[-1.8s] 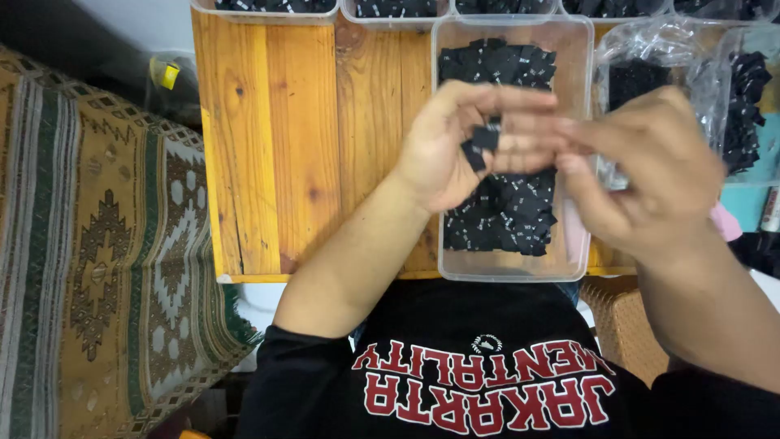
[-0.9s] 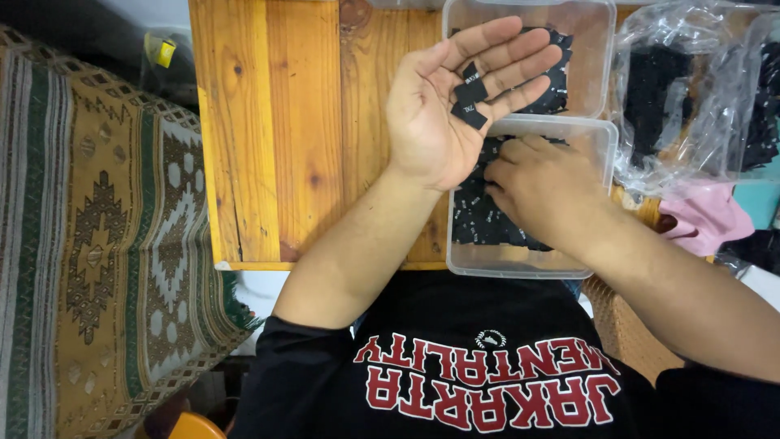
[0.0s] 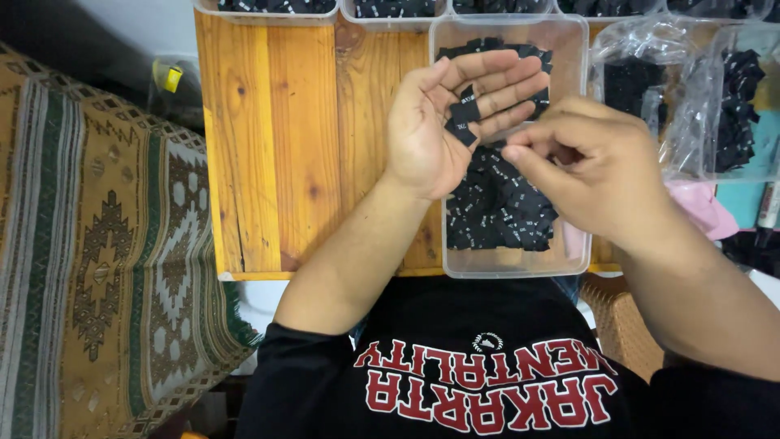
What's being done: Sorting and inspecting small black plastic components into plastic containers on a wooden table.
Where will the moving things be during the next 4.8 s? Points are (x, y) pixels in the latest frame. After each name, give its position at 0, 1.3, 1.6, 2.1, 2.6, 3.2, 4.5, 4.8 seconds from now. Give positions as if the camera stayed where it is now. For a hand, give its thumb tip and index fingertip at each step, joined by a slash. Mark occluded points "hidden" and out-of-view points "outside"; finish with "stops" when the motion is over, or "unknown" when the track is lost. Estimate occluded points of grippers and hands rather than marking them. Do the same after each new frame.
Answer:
left hand: (443, 63)/(515, 60) (428, 61)/(495, 48) (433, 62)/(502, 53) (437, 63)/(505, 56) (420, 62)/(482, 42) (422, 63)/(484, 42) (447, 70)/(494, 53) (449, 70)/(495, 53)
right hand: (505, 150)/(511, 143) (482, 181)/(485, 178) (495, 154)/(503, 156) (493, 136)/(483, 133) (487, 168)/(479, 154) (479, 161)/(475, 154) (475, 188)/(486, 180) (474, 181)/(489, 181)

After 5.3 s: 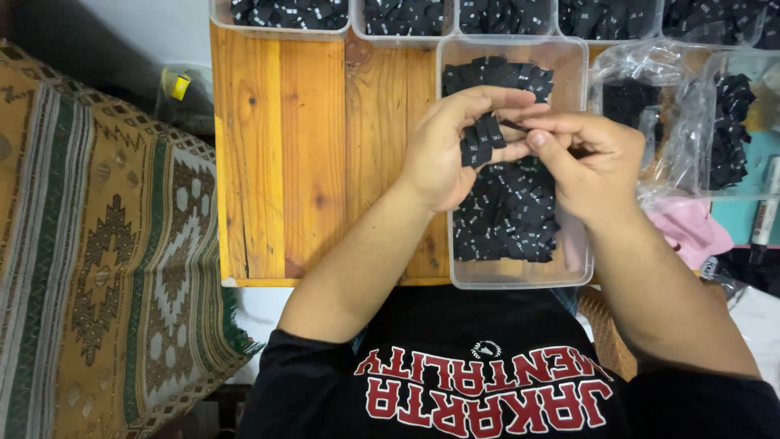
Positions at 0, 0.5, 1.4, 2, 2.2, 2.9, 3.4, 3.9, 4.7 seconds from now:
bunch of small black size labels: (481, 139) (482, 134) (466, 130) stops
left hand: (488, 99)/(530, 101) (486, 103)/(522, 92) (464, 89)/(505, 72) (461, 92)/(504, 73) (460, 90)/(503, 73) (460, 93)/(504, 74) (457, 91)/(503, 71) stops
right hand: (532, 131)/(532, 124) (547, 116)/(540, 116) (552, 167)/(543, 184) (481, 185)/(477, 174) (483, 193)/(489, 193) (486, 192)/(485, 192) (472, 195)/(483, 185) (482, 180)/(488, 180) (471, 206)/(479, 192)

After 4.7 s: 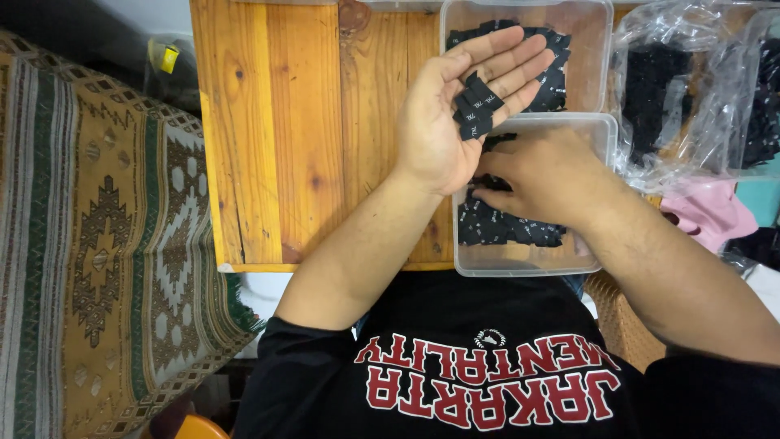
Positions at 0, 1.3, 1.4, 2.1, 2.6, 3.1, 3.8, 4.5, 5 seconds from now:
bunch of small black size labels: (477, 106) (475, 103) (475, 103) (475, 103) (487, 113) (482, 113) (481, 112) (484, 115) (493, 126)
left hand: (465, 57)/(522, 36) (454, 49)/(520, 29) (453, 48)/(522, 28) (446, 51)/(520, 27) (464, 56)/(540, 37) (463, 54)/(542, 43) (460, 55)/(535, 41) (464, 56)/(539, 45) (495, 72)/(561, 65)
right hand: (479, 188)/(489, 173) (573, 207)/(547, 175) (564, 197)/(550, 167) (525, 177)/(526, 180) (552, 131)/(551, 124) (566, 138)/(554, 151) (517, 159)/(523, 172) (517, 167)/(509, 158) (511, 120)/(513, 103)

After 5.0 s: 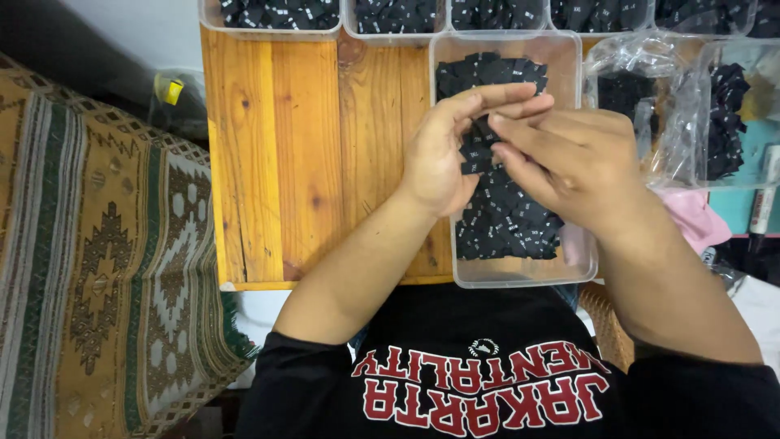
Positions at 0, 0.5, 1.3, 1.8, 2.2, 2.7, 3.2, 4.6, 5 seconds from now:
left hand: (477, 98)/(534, 92) (464, 96)/(522, 83) (455, 95)/(517, 79) (456, 94)/(517, 79) (457, 92)/(516, 77) (454, 93)/(515, 77) (457, 93)/(516, 78) (461, 92)/(519, 78) (457, 83)/(522, 79)
right hand: (494, 140)/(495, 125) (574, 175)/(573, 164) (550, 234)/(546, 237) (556, 236)/(542, 242) (567, 220)/(567, 219) (564, 243)/(562, 238) (556, 211)/(551, 218) (509, 202)/(502, 191) (497, 125)/(502, 123)

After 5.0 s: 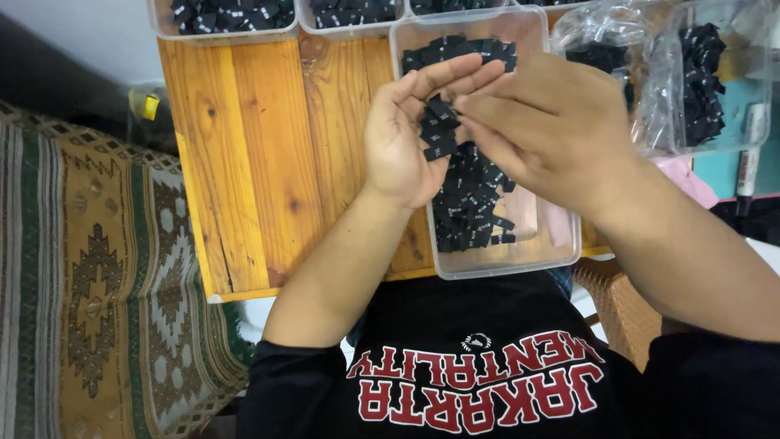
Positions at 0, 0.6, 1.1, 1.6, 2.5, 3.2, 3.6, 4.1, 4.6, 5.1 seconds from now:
bunch of small black size labels: (439, 128) (435, 120) (437, 121) (436, 122) (438, 121) (428, 107) (434, 70) (430, 70) (415, 79) (423, 82)
left hand: (414, 74)/(479, 63) (406, 71)/(480, 63) (409, 71)/(479, 63) (407, 73)/(479, 64) (410, 70)/(482, 64) (390, 53)/(473, 39) outside (380, 1)/outside (361, 13)/outside (376, 20)/outside
right hand: (457, 113)/(462, 111) (536, 158)/(536, 170) (521, 174)/(520, 161) (505, 233)/(515, 212) (459, 135)/(469, 135) (529, 239)/(530, 221) (519, 281)/(533, 252) (512, 279)/(528, 264) (514, 276)/(522, 260) (513, 274)/(515, 263)

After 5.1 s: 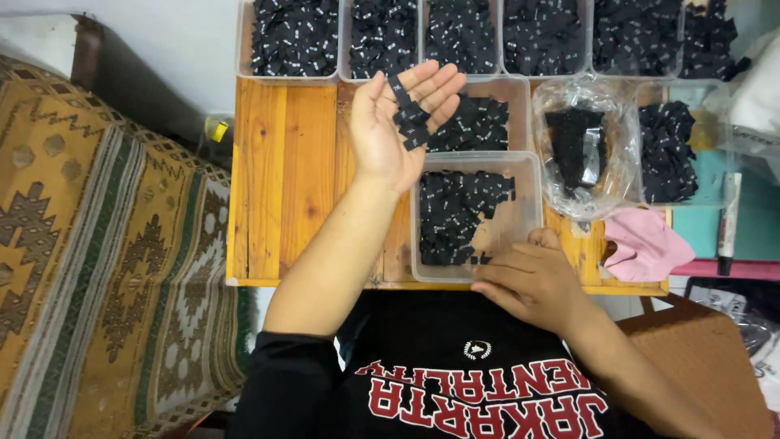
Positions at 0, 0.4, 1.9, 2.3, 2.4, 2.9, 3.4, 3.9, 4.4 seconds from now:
left hand: (379, 74)/(437, 64) (381, 72)/(439, 63) (386, 101)/(402, 92) (397, 109)/(410, 100) (399, 108)/(412, 100) (396, 104)/(401, 100) (408, 125)/(417, 118) (436, 130)/(440, 126) (425, 128)/(432, 125)

